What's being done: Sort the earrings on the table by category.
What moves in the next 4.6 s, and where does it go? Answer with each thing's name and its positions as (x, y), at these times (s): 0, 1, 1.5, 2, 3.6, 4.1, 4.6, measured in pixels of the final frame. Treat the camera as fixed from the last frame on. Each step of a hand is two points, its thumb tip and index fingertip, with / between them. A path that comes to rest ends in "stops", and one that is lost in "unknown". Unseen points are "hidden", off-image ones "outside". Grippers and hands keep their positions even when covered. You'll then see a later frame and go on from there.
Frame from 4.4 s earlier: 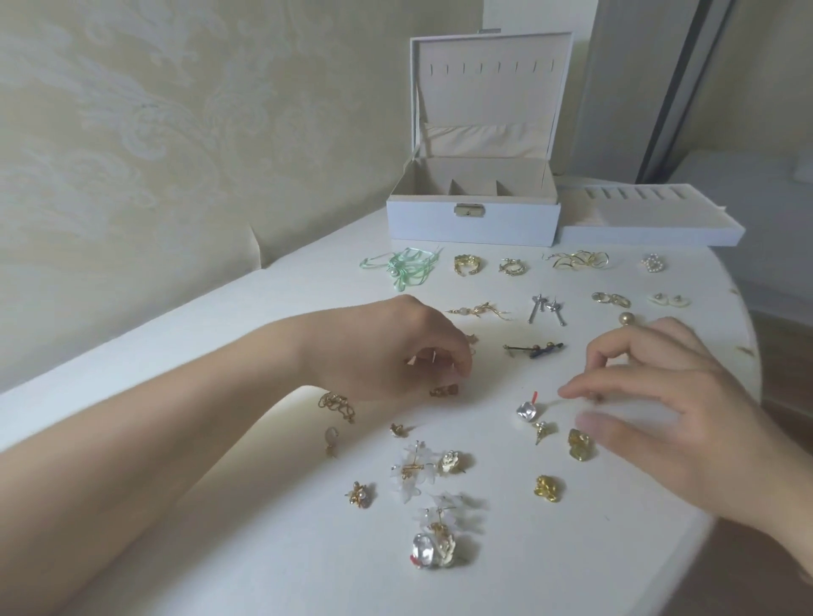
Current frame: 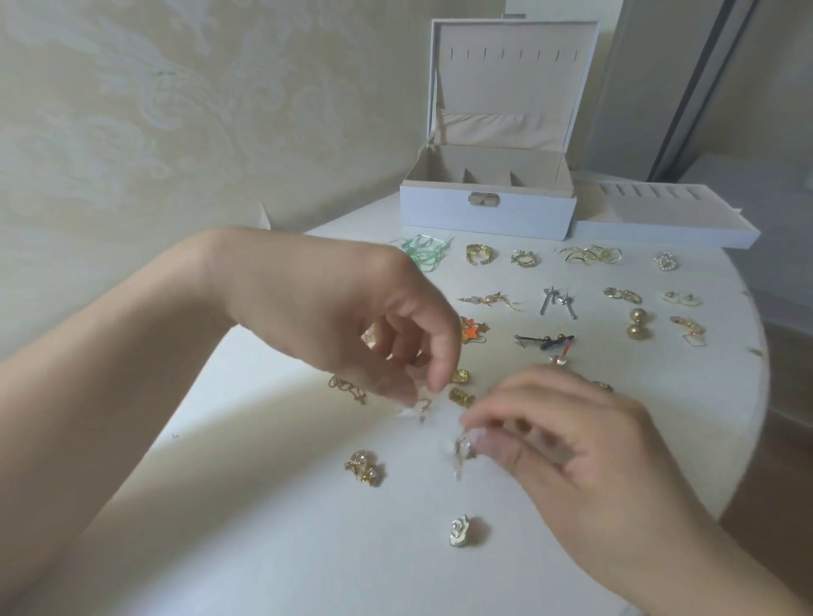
translucent white flower earring: (417, 406) hidden hidden hidden hidden (637, 363) (637, 363)
translucent white flower earring: (461, 451) hidden hidden hidden hidden hidden (626, 380)
gold textured stud earring: hidden (558, 471) (558, 471) (558, 471) (486, 386) (563, 432) (590, 424)
gold crystal drop earrings: (363, 467) (363, 467) (363, 467) (363, 467) hidden hidden (331, 437)
left hand: (427, 392)/(446, 380) (461, 375)/(475, 379) (419, 372)/(440, 367) (381, 389)/(401, 384) unknown
right hand: (467, 430)/(461, 430) (599, 302)/(604, 346) (601, 391)/(595, 387) (565, 398)/(543, 392) (493, 393)/(486, 400) (572, 443)/(559, 441) (595, 443)/(587, 434)

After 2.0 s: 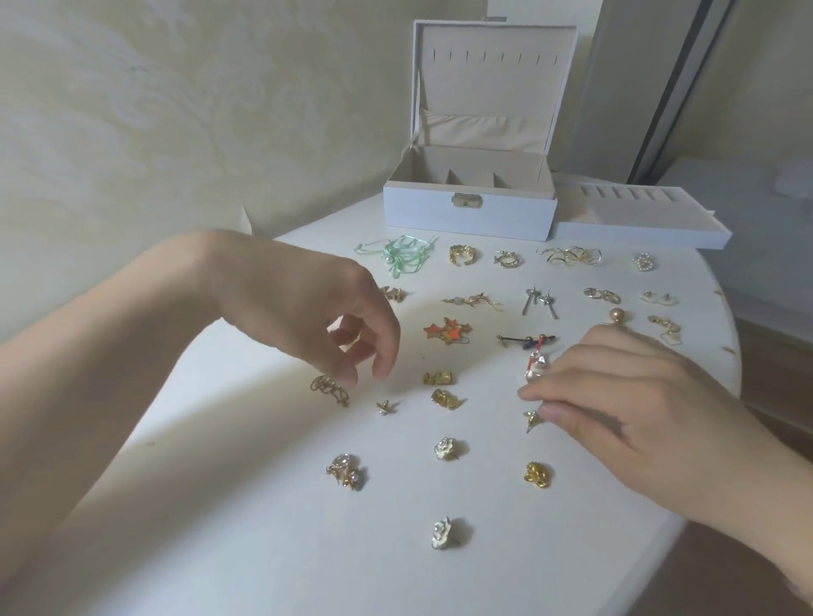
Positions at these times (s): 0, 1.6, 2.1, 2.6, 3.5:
gold textured stud earring: (537, 471) (466, 388) (542, 432) (569, 423) (538, 410)
gold crystal drop earrings: (346, 470) hidden hidden (310, 442) (310, 442)
right hand: (544, 398)/(523, 393) (473, 394)/(466, 402) (550, 442)/(538, 441) (574, 441)/(566, 433) (544, 423)/(546, 426)

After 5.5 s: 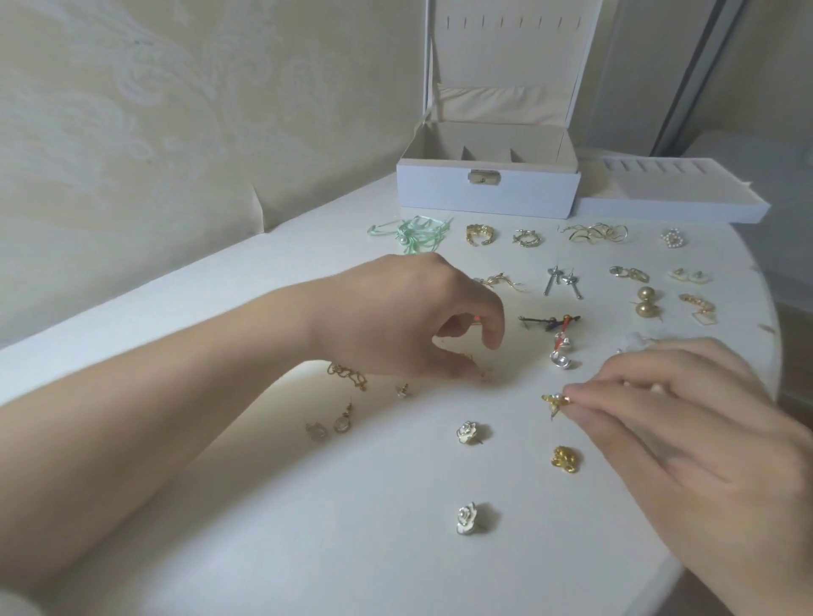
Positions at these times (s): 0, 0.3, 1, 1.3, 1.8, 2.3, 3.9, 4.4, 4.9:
white rose earring: (470, 433) (470, 433) (463, 431) (458, 430) (443, 424) (515, 445) stops
gold square earring: (488, 376) (507, 384) stops
gold textured stud earring: hidden hidden (543, 391) (539, 396) (546, 453) (588, 431) hidden hidden (595, 426)
left hand: (482, 373)/(492, 348) (464, 412)/(477, 390) (461, 439)/(481, 425) (459, 437)/(470, 427) (439, 428)/(466, 416) (382, 372)/(425, 354) (415, 441)/(422, 410) unknown

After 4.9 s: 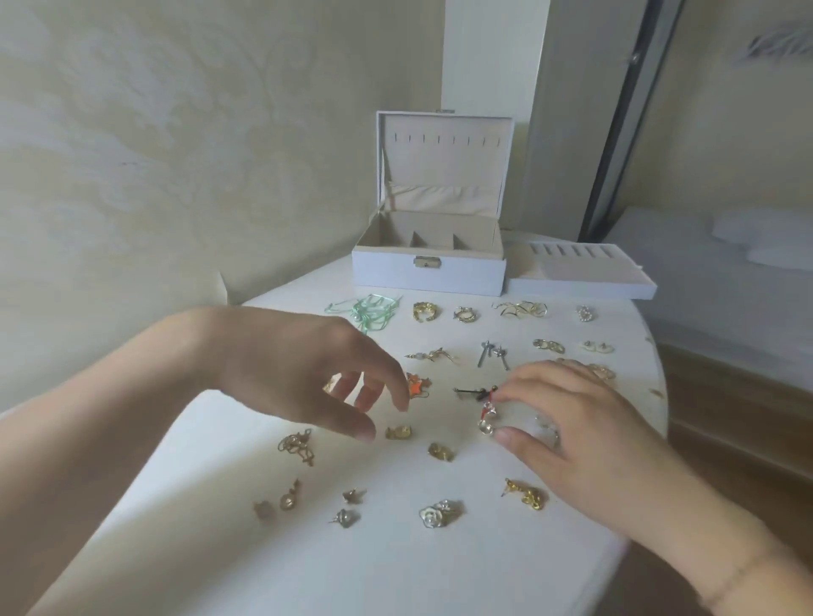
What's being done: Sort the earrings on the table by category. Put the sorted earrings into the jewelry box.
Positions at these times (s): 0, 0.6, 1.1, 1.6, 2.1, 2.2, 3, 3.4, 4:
green ribbon earrings: (371, 311) (371, 311) (371, 311) (371, 311) (371, 311) (371, 311) (385, 219) (367, 236) (364, 211)
left hand: (371, 456)/(384, 412) (369, 267)/(370, 229) (363, 245)/(361, 235) (369, 256)/(369, 252) (337, 269)/(343, 227) (339, 269)/(349, 229) (340, 279)/(360, 244) stops
right hand: (497, 428)/(488, 405) (483, 419)/(481, 432) (483, 256)/(482, 229) (494, 264)/(488, 263) (397, 281)/(382, 259) (369, 307)/(345, 286) (395, 224)/(386, 215) (389, 253)/(375, 244) (425, 300)/(411, 291)

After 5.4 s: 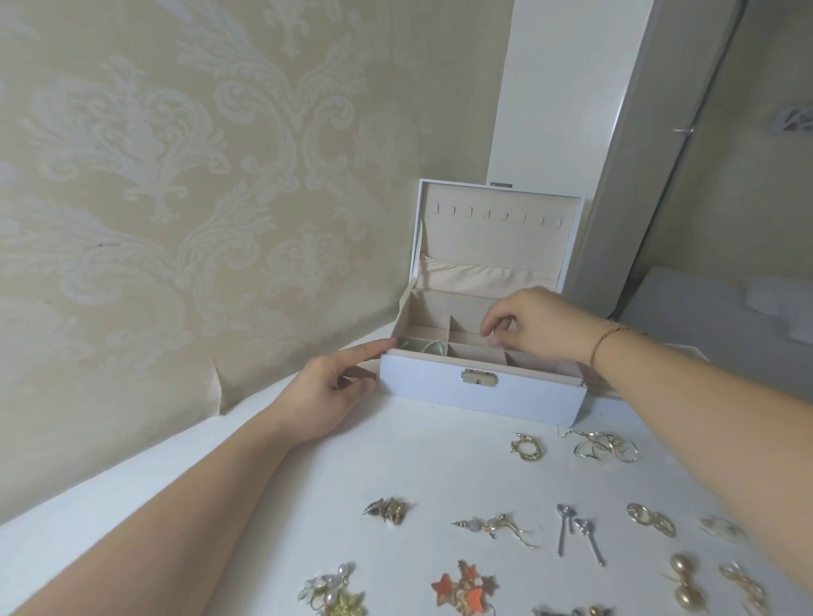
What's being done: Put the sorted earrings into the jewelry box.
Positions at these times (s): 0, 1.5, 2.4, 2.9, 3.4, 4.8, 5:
white jewelry box: (484, 340) (484, 340) (477, 364) (469, 386) stops
small gold hoop earrings: (526, 447) (517, 351) hidden hidden hidden hidden hidden
gold wire earrings: (602, 445) (602, 445) (602, 445) (602, 445) (618, 427) (522, 372) (522, 372)
left hand: (365, 377)/(396, 337) (369, 379)/(401, 341) (385, 367)/(373, 380) (366, 362)/(361, 379) (362, 352)/(359, 373) (366, 367)/(358, 377) (364, 370)/(359, 380)
right hand: (490, 338)/(482, 339) (500, 364)/(491, 370) (582, 414)/(585, 423) (620, 452)/(592, 412) (628, 435)/(607, 422) (632, 419)/(616, 409) (720, 460)/(709, 449)

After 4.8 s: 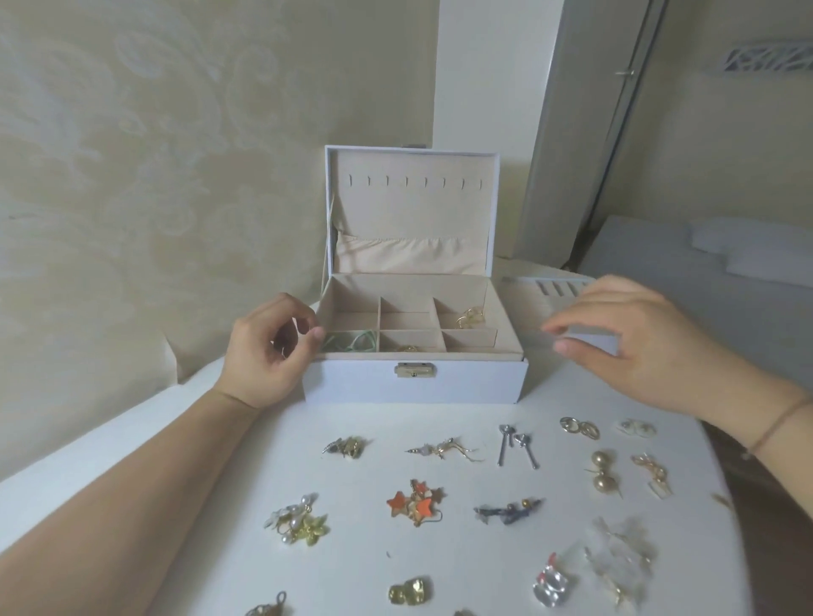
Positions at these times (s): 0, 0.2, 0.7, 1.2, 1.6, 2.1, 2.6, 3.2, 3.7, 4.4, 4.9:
pearl and yellow flower earrings: (297, 522) (297, 522) (297, 522) (297, 522) (297, 522) (297, 522) (305, 525) (308, 557) (445, 300) (452, 347) (452, 347)
right hand: (556, 342)/(544, 335) (634, 370)/(622, 361) (650, 391)/(644, 357) (503, 559)/(472, 532) outside/(256, 576) (321, 516)/(273, 497) (310, 534)/(271, 521) (320, 534)/(283, 555) (443, 314)/(445, 300) (444, 331)/(429, 330) (407, 514)/(368, 495)

